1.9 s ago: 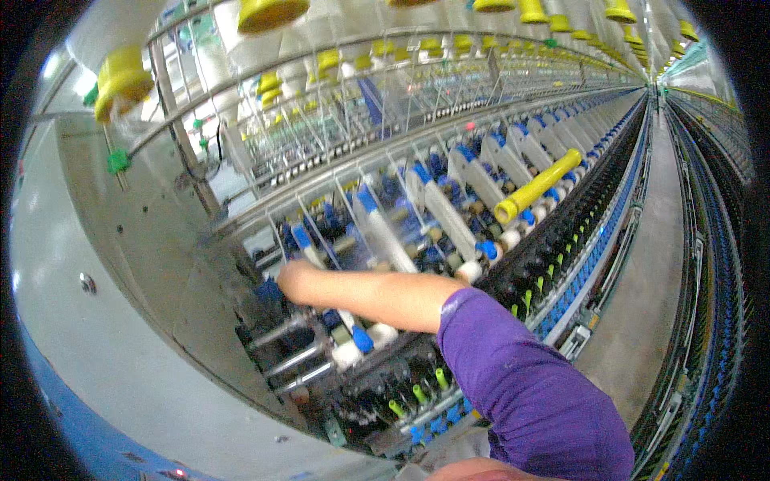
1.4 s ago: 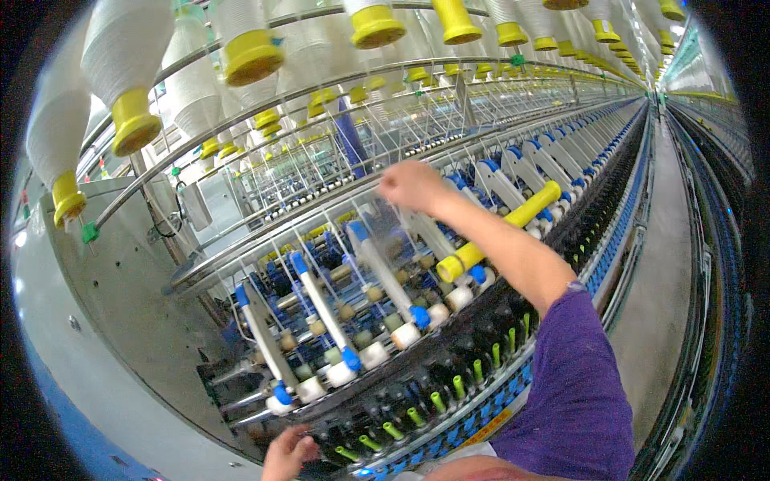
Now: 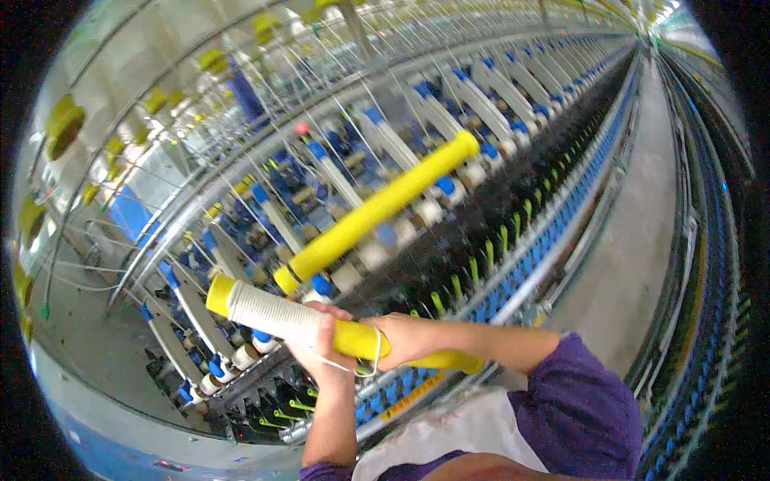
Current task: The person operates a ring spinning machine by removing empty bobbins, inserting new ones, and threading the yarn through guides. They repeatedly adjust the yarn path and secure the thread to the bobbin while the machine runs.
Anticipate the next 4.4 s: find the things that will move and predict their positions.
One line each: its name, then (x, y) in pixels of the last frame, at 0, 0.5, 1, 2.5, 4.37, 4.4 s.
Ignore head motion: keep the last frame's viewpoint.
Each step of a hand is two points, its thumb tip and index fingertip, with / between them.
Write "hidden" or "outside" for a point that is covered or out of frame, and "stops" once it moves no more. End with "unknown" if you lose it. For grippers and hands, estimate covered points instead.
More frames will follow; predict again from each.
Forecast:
empty yellow bobbin tube: (375, 210) (375, 210) (375, 210) (375, 210) outside outside
yellow bobbin tube with leftover roving: (343, 335) (377, 367) (479, 324) (435, 349) outside outside
left hand: (328, 316)/(289, 293) (286, 339)/(283, 318) (360, 316)/(341, 292) (326, 336)/(303, 337) outside outside
right hand: (373, 367)/(360, 339) (420, 402)/(394, 376) (522, 349)/(482, 348) (490, 361)/(455, 356) outside outside

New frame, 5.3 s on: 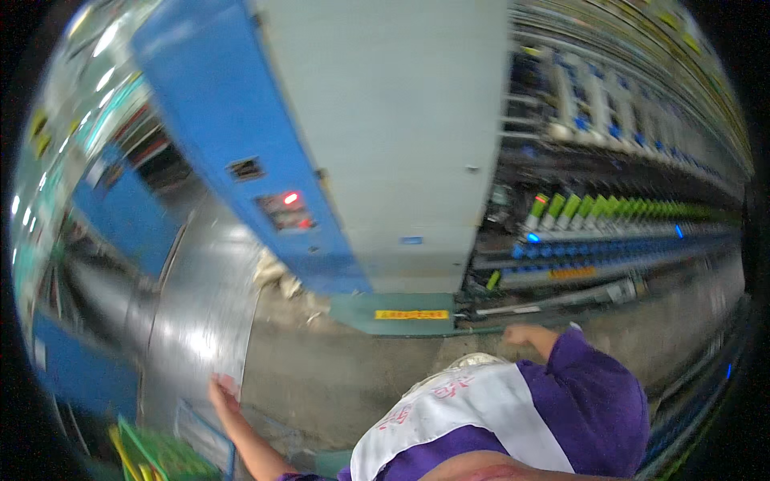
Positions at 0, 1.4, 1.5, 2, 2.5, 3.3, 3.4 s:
right hand: (504, 346)/(507, 340) (668, 267)/(666, 261) (670, 258)/(666, 253) (678, 216)/(672, 210) (707, 167)/(705, 157) unknown

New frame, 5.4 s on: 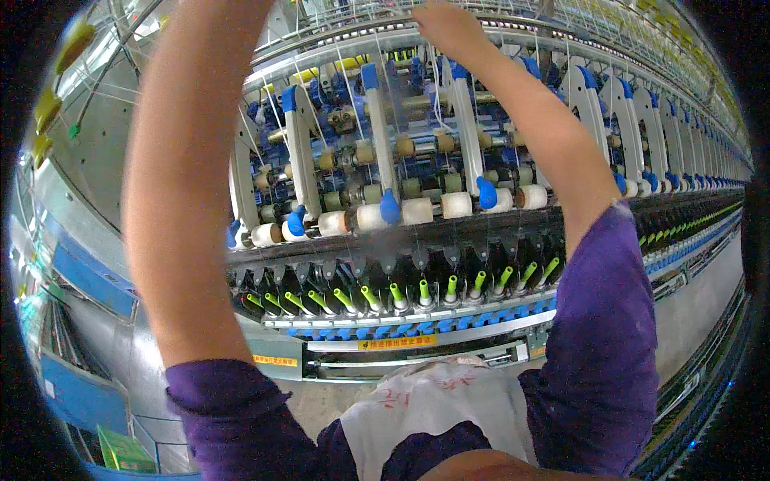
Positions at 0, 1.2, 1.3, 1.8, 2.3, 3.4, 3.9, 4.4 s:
white roving strand: (415, 14) (436, 90) (436, 98) (436, 88) (418, 135) (387, 216) (362, 234) (416, 288)
right hand: (422, 28)/(424, 25) (425, 83)/(440, 83) (419, 88)/(435, 85) (439, 77)/(443, 86) (429, 82)/(424, 76) (431, 103)/(429, 100) (430, 146)/(428, 140) (405, 334)/(406, 323)

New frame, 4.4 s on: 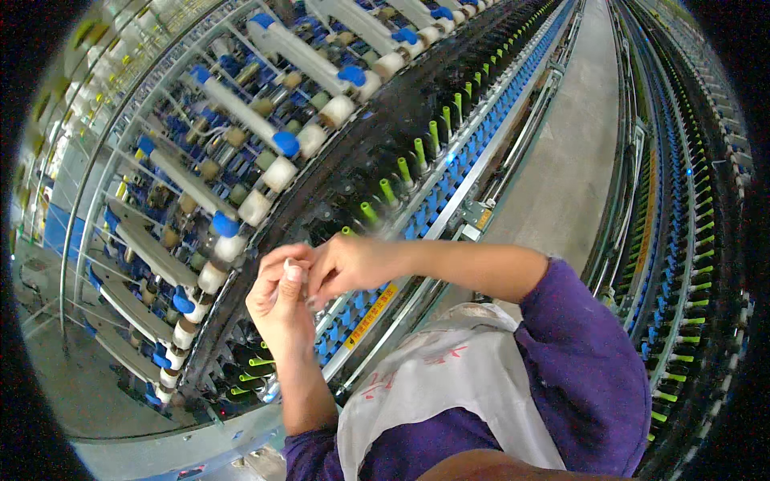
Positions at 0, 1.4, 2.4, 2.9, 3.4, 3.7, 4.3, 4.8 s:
left hand: (293, 269)/(298, 269) (461, 227)/(456, 230) outside outside unknown
right hand: (326, 309)/(320, 300) (314, 22)/(307, 24) outside outside outside outside outside outside

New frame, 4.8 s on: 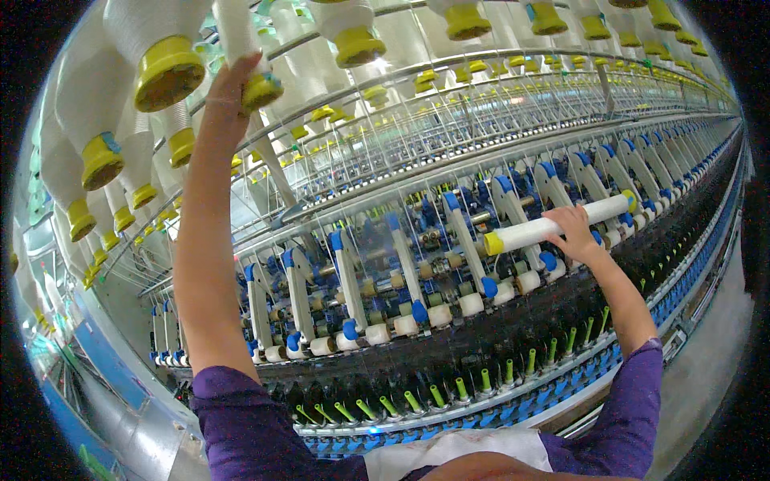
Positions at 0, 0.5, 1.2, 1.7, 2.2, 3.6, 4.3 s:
thin white roving bobbin: (559, 224) (565, 231) (556, 210) (555, 211) (556, 209) (520, 200) (520, 200)
thin white roving bobbin: (238, 36) (462, 242) (559, 227) stops
full white roving bobbin: (156, 26) (156, 26) (189, 18) (245, 43) (247, 33) (238, 106) (238, 106)
full roving bobbin with blue tape: (87, 96) (87, 96) (87, 96) (87, 96) (87, 96) (111, 101) (268, 281)
left hand: (256, 63)/(260, 60) (476, 366)/(475, 335) outside (274, 87)/(247, 84) (279, 68)/(244, 71) (109, 117)/(124, 108) (306, 387)/(306, 364)
right hand: (549, 237)/(548, 217) (469, 281)/(468, 234) (552, 209)/(552, 197) (553, 207)/(555, 200) (554, 207)/(554, 201) (399, 262)/(396, 253) (265, 242)/(279, 220)

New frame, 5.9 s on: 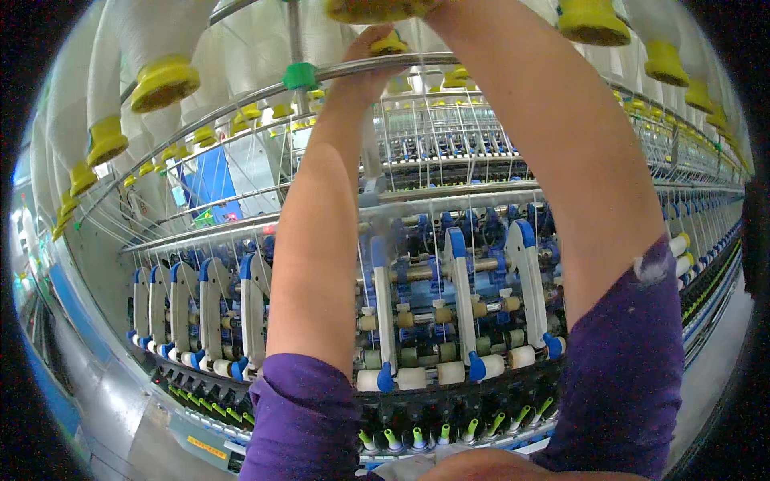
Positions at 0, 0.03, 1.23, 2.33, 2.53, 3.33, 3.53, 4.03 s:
full roving bobbin with blue tape: (385, 34) (384, 33) (388, 50) hidden hidden hidden hidden hidden
white roving strand: hidden hidden (388, 144) (398, 228) (407, 255) (408, 277) (408, 299) (412, 309)
left hand: (384, 33)/(391, 30) (383, 30)/(391, 29) (400, 60)/(387, 72) (402, 245)/(406, 251) (413, 291)/(413, 296) (408, 321)/(399, 319) (419, 355)/(411, 355) (421, 349)/(413, 348)
right hand: outside outside (402, 199)/(401, 195) (398, 232)/(408, 239) (397, 246)/(409, 250) (402, 263)/(407, 260) (407, 269)/(405, 266) (406, 288)/(407, 279)

